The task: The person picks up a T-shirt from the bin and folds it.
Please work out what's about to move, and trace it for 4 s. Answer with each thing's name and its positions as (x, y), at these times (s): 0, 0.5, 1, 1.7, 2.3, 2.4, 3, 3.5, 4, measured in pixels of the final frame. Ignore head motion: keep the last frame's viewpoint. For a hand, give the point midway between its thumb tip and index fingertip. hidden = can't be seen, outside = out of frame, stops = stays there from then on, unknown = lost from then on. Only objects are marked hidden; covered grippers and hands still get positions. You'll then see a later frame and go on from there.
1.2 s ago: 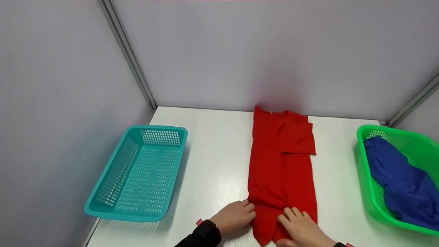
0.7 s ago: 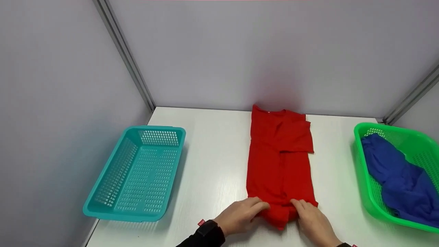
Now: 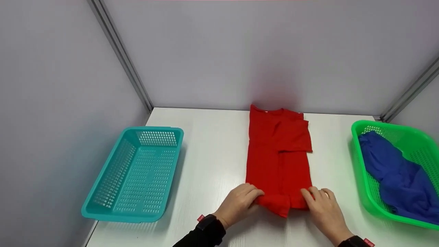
red T-shirt: (279, 161) (279, 156) (276, 169) (277, 169) (276, 168) (276, 168) (271, 165) (260, 171) (259, 181)
left hand: (260, 197) (255, 186) (255, 195) (251, 157) (243, 209) (242, 210) (236, 207) (223, 204) (224, 180)
right hand: (305, 196) (320, 192) (311, 201) (303, 167) (299, 217) (300, 224) (306, 204) (303, 195) (301, 175)

